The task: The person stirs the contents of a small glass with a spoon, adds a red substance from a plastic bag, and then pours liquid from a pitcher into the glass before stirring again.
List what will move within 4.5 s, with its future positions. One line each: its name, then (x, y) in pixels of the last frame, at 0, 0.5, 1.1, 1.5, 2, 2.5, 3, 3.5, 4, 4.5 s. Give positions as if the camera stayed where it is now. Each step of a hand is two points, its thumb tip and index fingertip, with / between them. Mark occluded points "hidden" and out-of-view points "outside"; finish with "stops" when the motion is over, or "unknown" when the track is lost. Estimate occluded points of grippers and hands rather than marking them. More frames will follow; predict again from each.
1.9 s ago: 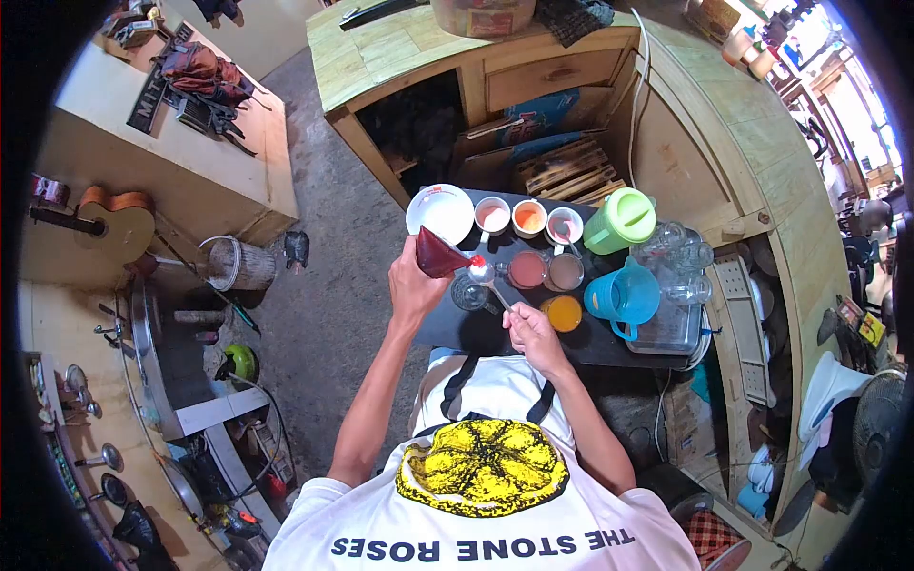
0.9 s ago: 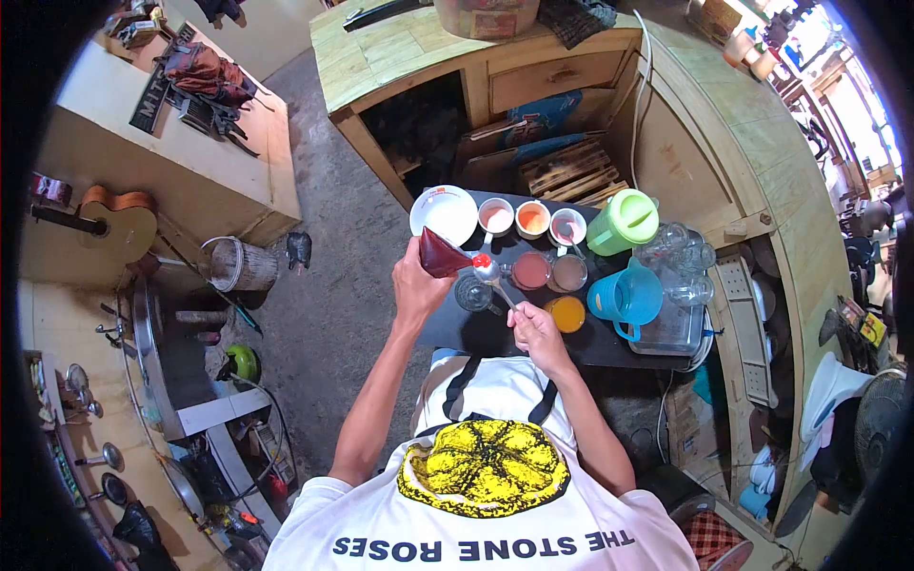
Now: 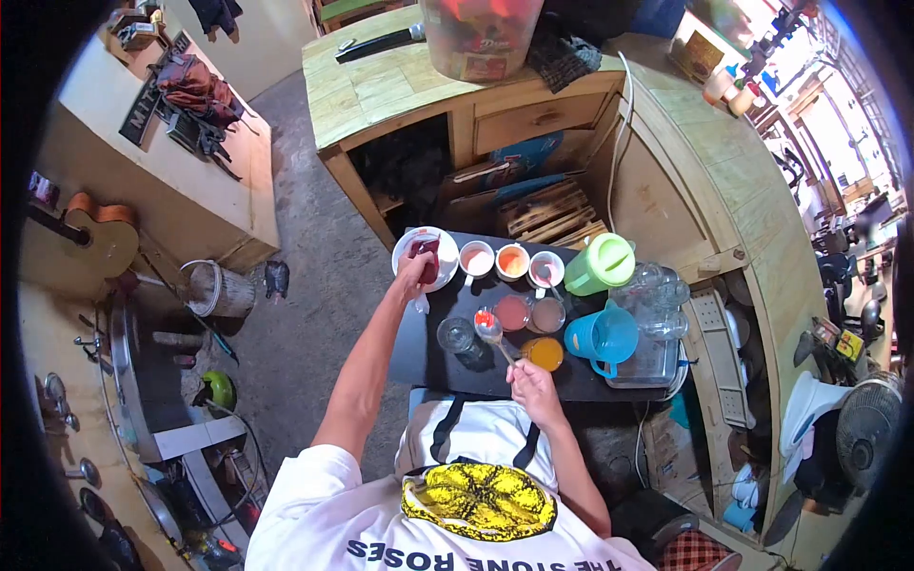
metal stirring spoon: (501, 345) (505, 351) (481, 346) (470, 344) (465, 349) (468, 347) (474, 354) (481, 348) (476, 345) (472, 346)
clear glass mug: (457, 337) (457, 337) (452, 337) (456, 342) (458, 348) (462, 351) (472, 349) (467, 343) (461, 343) (462, 348)
left hand: (432, 257)/(429, 246) (438, 264)/(420, 240) (456, 355)/(455, 316) (461, 360)/(457, 321) (459, 369)/(462, 326) (462, 373)/(469, 327) (476, 360)/(470, 325) (470, 353)/(460, 317) (458, 365)/(464, 320) (463, 373)/(471, 329)
right hand: (515, 369)/(510, 381) (520, 372)/(514, 386) (501, 357)/(499, 368) (483, 347)/(489, 343) (484, 358)/(485, 354) (487, 349)/(485, 345) (479, 346)/(479, 351) (498, 353)/(488, 361) (499, 353)/(497, 349) (497, 356)/(497, 353)

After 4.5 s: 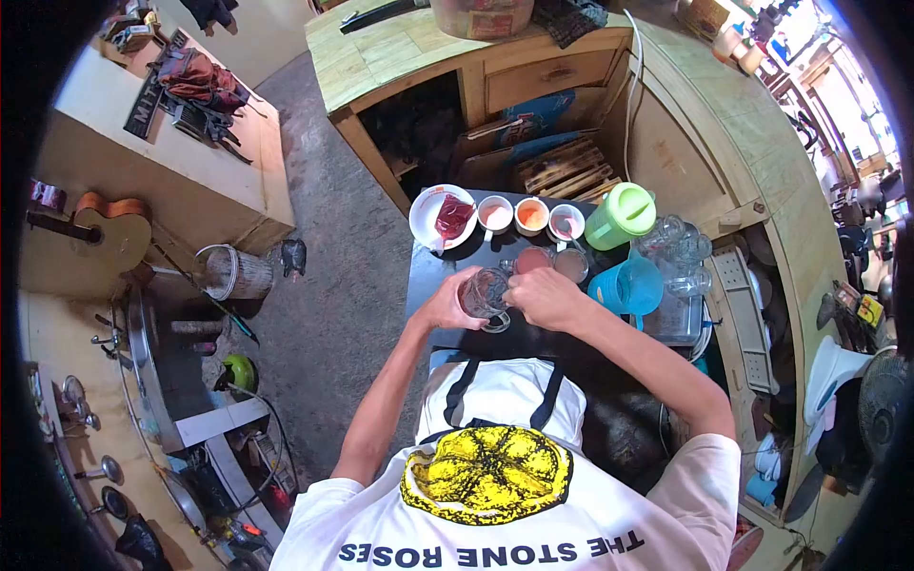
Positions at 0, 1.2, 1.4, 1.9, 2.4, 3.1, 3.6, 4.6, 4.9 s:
left hand: (486, 325)/(493, 280) (486, 331)/(498, 286) (486, 327)/(491, 281) (488, 335)/(503, 296) (494, 326)/(500, 284) (496, 326)/(497, 287) (499, 318)/(492, 282) (485, 328)/(471, 282) (490, 326)/(478, 279)
right hand: (521, 305)/(521, 302) (520, 312)/(519, 313) (511, 293)/(506, 298) (519, 305)/(519, 304) (523, 302)/(518, 305) (518, 309)/(526, 307) (501, 301)/(508, 296) (564, 229)/(563, 228) (563, 224)/(565, 224)

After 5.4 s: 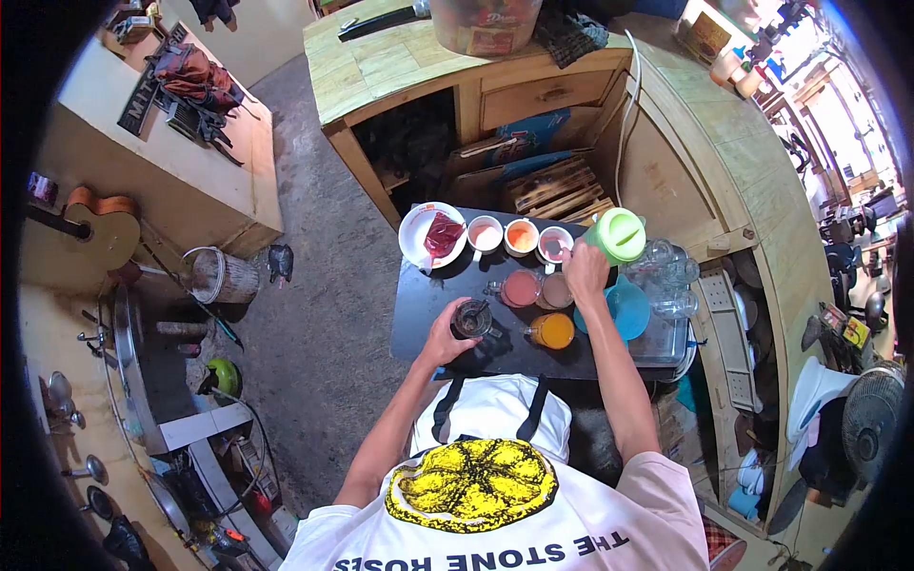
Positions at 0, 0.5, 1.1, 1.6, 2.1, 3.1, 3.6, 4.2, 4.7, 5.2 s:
metal powder spoon: (566, 250) (547, 236) (529, 237) (532, 240) (533, 243) (533, 244) (537, 241) (536, 257) (500, 308) (499, 311)
left hand: (479, 341)/(470, 300) (473, 342)/(465, 301) (472, 342)/(465, 301) (473, 341)/(465, 301) (474, 341)/(466, 302) (473, 342)/(466, 302) (472, 338)/(467, 297) (479, 327)/(472, 283) (480, 328)/(465, 279) (479, 331)/(459, 283)
right hand: (567, 249)/(574, 250) (561, 235)/(563, 240) (532, 235)/(542, 242) (547, 231)/(542, 240) (549, 239)/(544, 244) (541, 252)/(547, 252) (546, 249)/(550, 255) (558, 263)/(554, 274) (521, 317)/(525, 326) (518, 328)/(520, 329)

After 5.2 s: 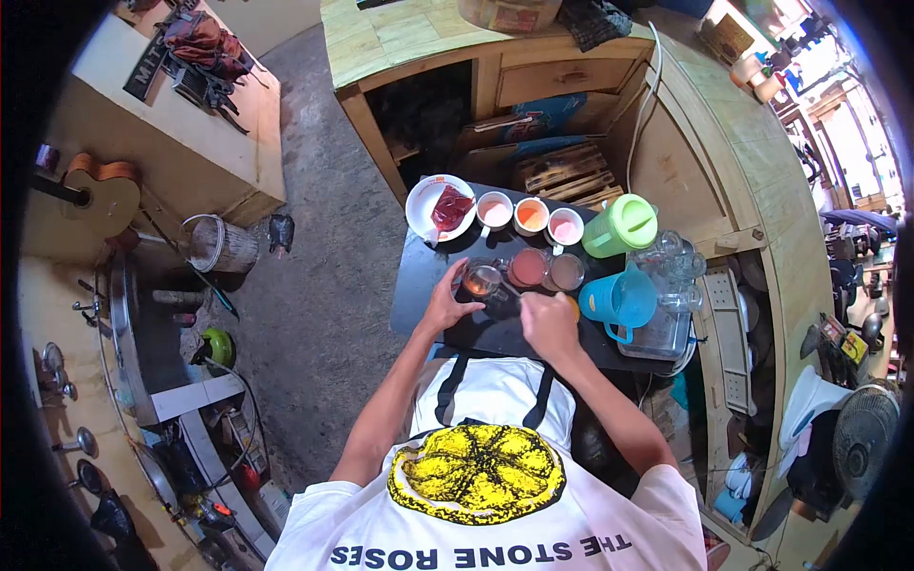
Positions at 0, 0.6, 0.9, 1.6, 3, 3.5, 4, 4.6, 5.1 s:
clear glass mug: (481, 281) (482, 278) (482, 278) (481, 283) (478, 299) stops
metal powder spoon: (507, 288) (543, 219) stops
blue plastic pitcher: (620, 300) (620, 300) (620, 300) (621, 297) (508, 332) (512, 333) stops
left hand: (483, 308)/(466, 258) (479, 307)/(459, 259) (475, 302)/(460, 255) (486, 306)/(479, 264) (476, 323)/(476, 277) stops
right hand: (526, 306)/(528, 308) (556, 216)/(562, 220) (587, 239)/(590, 237) (615, 325)/(610, 331) (512, 341)/(531, 350) (510, 334)/(534, 346) stops

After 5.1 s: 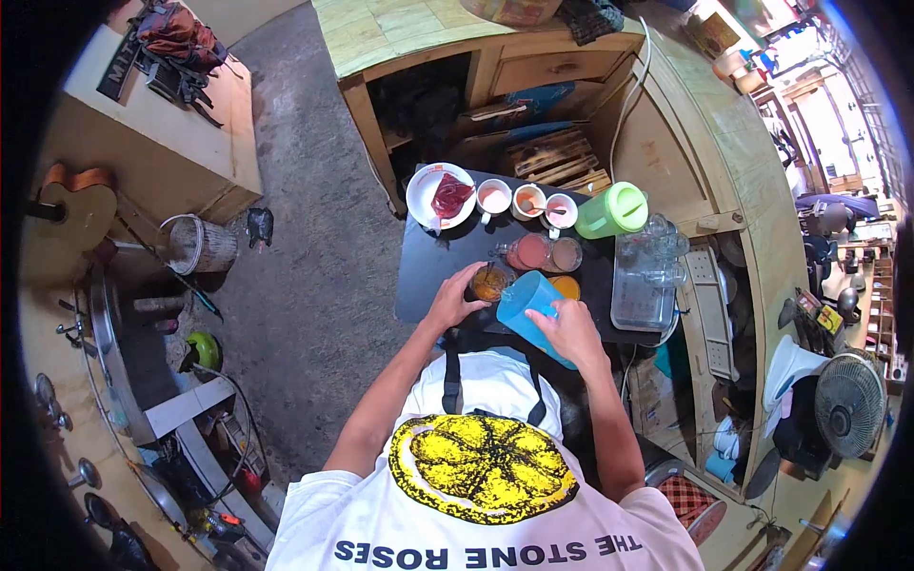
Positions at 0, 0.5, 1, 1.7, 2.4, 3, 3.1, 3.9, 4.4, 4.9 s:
blue plastic pitcher: (536, 314) (539, 316) (539, 314) (542, 312) (542, 309) (542, 308) (543, 308) (539, 304) (538, 301) (540, 292)
right hand: (531, 314)/(556, 325) (533, 316)/(559, 326) (532, 313)/(560, 322) (530, 311)/(557, 318) (526, 307)/(554, 316) (526, 305)/(553, 310) (525, 304)/(553, 310) (510, 306)/(538, 305) (488, 308)/(511, 300) (487, 298)/(505, 290)

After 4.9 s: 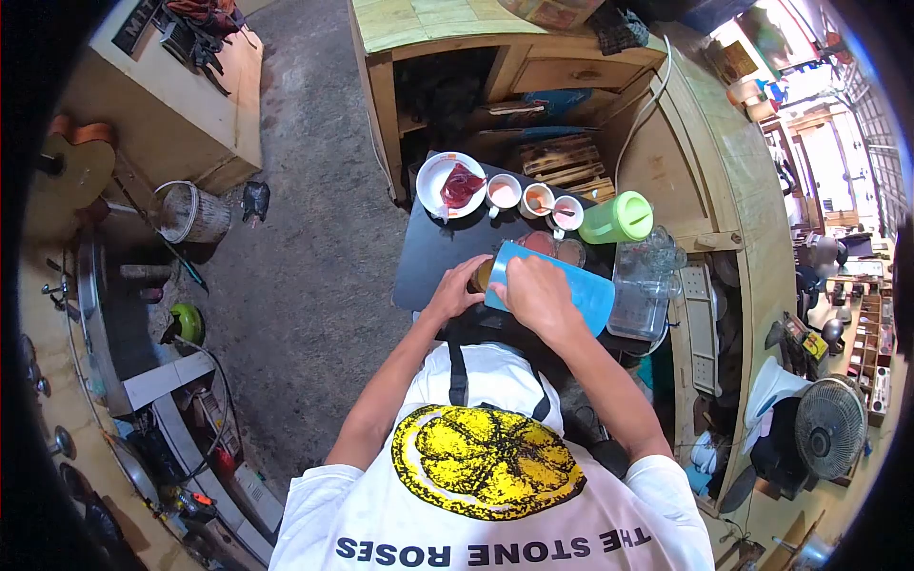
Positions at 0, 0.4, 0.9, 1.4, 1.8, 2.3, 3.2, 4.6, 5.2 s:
blue plastic pitcher: (551, 288) (553, 290) (570, 306) (662, 310) (625, 280) (610, 281) (627, 281) stops
green lidded pitcher: (617, 218) (617, 218) (617, 218) (617, 218) (617, 218) (617, 218) (618, 217) (619, 213) (655, 198)
right hand: (498, 290)/(516, 283) (508, 286)/(536, 286) (598, 305)/(603, 326) (690, 328)/(681, 342) (644, 297)/(634, 304) (624, 301)/(610, 305) (590, 219)/(605, 229) (610, 223)/(600, 219) (656, 223)/(645, 228)

